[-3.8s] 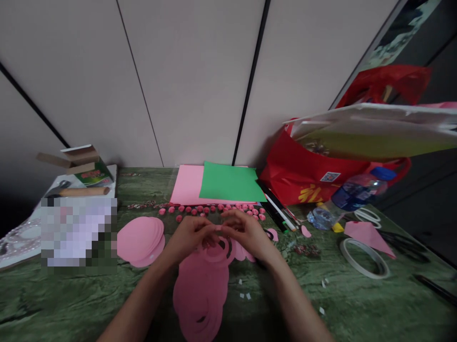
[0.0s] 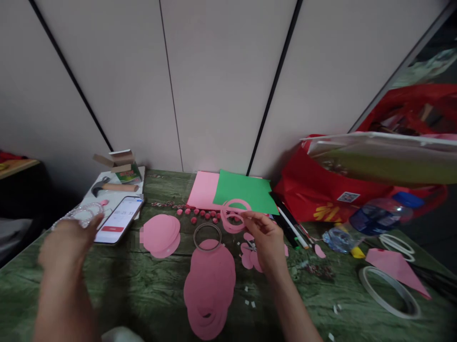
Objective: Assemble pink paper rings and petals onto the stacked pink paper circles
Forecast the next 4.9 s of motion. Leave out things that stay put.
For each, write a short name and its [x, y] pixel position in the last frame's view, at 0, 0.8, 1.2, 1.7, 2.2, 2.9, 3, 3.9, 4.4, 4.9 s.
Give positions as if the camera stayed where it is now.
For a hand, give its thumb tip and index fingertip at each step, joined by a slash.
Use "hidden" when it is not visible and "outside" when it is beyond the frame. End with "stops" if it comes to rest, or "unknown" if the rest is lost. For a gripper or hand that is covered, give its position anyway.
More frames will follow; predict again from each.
pink paper spiral strip: [235, 215] [229, 207] [238, 249] [228, 239] stops
left hand: [134, 209]/[119, 222] [221, 209]/[223, 213] [233, 229]/[231, 244] [236, 227]/[235, 225] [235, 223]/[233, 228] [232, 222]/[231, 226] [231, 220]/[229, 225] [235, 224]/[230, 228] stops
right hand: [245, 218]/[245, 214] [255, 213]/[252, 213] [249, 218]/[241, 214] [238, 224]/[238, 219] [238, 222]/[239, 218] [236, 224]/[235, 221] [239, 221]/[237, 217] [234, 230]/[238, 218] [237, 225]/[239, 217] [234, 229]/[238, 218]

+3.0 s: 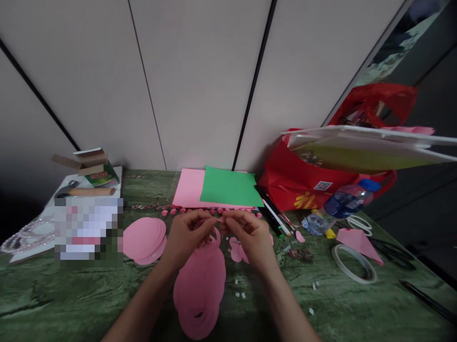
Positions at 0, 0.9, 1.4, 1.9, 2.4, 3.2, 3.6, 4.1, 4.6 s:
right hand: [226, 220]/[224, 216] [222, 229]/[225, 217] [225, 224]/[226, 215] [221, 228]/[225, 216] [223, 224]/[225, 217] [223, 228]/[226, 219] stops

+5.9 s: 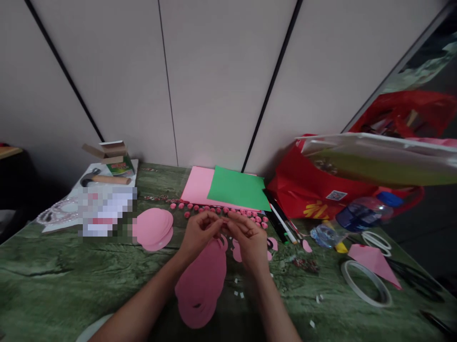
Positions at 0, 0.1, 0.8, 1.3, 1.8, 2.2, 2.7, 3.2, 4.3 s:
pink paper spiral strip: [221, 242] [221, 242] [219, 239] [218, 244] [211, 246] [212, 245] [214, 247] [217, 248] [218, 239]
left hand: [224, 221]/[221, 225] [225, 221]/[221, 225] [223, 220]/[221, 226] [227, 223]/[226, 230] [220, 222]/[220, 227] [220, 221]/[219, 226] [224, 223]/[224, 226] [231, 226]/[227, 233] [224, 219]/[222, 224]
right hand: [229, 224]/[230, 216] [228, 224]/[230, 216] [224, 221]/[231, 214] [226, 227]/[232, 225] [222, 228]/[223, 221] [227, 225]/[226, 218] [228, 226]/[229, 216] [231, 228]/[239, 225] [233, 222]/[232, 216]

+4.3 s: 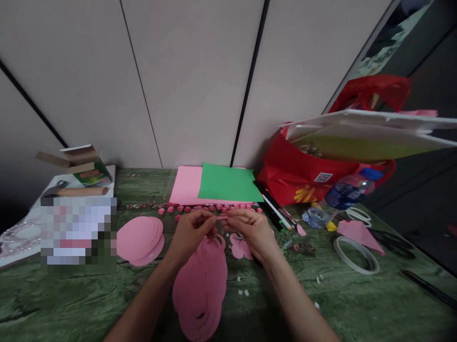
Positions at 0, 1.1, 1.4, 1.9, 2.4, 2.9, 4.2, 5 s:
pink paper spiral strip: [215, 241] [216, 243] [217, 242] [216, 242] [215, 243] [215, 244] [216, 246] [233, 307]
left hand: [218, 218]/[217, 224] [223, 220]/[221, 226] [220, 219]/[220, 225] [222, 220]/[220, 225] [221, 220]/[220, 226] [222, 221]/[220, 227] [225, 222]/[224, 226] [237, 269]/[238, 277]
right hand: [229, 220]/[227, 214] [227, 223]/[227, 219] [229, 221]/[226, 215] [230, 219]/[229, 215] [228, 222]/[227, 219] [228, 223]/[228, 216] [229, 223]/[227, 217] [241, 278]/[243, 261]

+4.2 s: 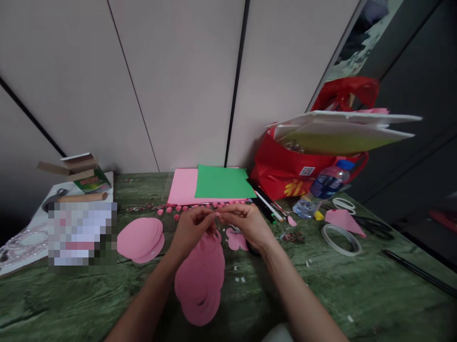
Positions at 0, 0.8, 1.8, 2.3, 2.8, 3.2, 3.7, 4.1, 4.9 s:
pink paper spiral strip: [212, 237] [227, 283] [221, 260] [218, 260] [215, 260] stops
left hand: [219, 215]/[218, 219] [229, 252]/[231, 259] [216, 244]/[221, 241] [218, 243]/[221, 243] stops
right hand: [222, 215]/[220, 211] [231, 257]/[234, 245] [228, 238]/[225, 232] [221, 240]/[224, 237] [225, 239]/[221, 231] [222, 243]/[224, 238] [225, 239]/[222, 233] [223, 242]/[225, 239] [226, 240]/[227, 238]

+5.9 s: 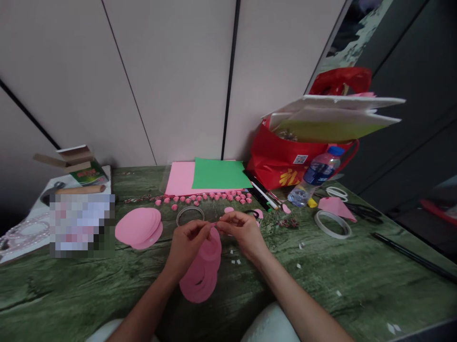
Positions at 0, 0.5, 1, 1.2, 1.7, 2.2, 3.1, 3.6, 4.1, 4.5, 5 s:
right hand: [218, 225]/[220, 224] [218, 224]/[217, 220] [219, 222]/[216, 217] [219, 223]/[216, 218] [217, 225]/[219, 222] [218, 225]/[220, 222] [218, 226]/[220, 224] [219, 222]/[214, 216] [218, 225]/[218, 221] [219, 223]/[216, 218] [217, 227]/[219, 223]

